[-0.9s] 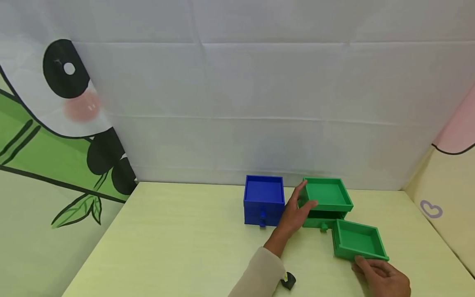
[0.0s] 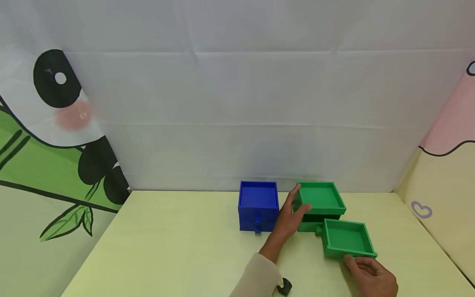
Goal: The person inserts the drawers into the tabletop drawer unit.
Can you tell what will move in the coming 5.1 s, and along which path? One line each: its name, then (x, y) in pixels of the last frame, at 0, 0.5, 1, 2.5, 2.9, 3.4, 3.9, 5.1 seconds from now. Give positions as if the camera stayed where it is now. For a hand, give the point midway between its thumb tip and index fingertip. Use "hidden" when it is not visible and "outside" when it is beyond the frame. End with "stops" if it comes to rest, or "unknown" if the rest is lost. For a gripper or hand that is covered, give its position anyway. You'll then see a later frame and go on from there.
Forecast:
green plastic drawer: (348, 239) (346, 238) (338, 236) (326, 231) (325, 229) (325, 226) (325, 225) (322, 219)
right hand: (340, 258) (338, 256) (331, 254) (320, 245) (320, 242) (320, 239) (319, 236) (315, 221)

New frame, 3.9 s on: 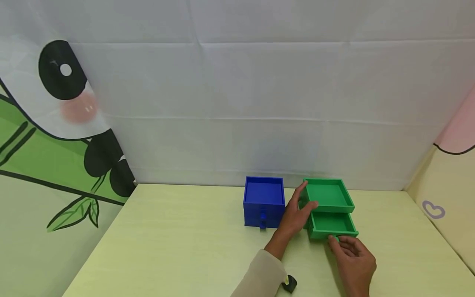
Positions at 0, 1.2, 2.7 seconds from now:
green plastic drawer: (332, 224) (330, 217) (331, 212)
right hand: (326, 235) (322, 219) (322, 216)

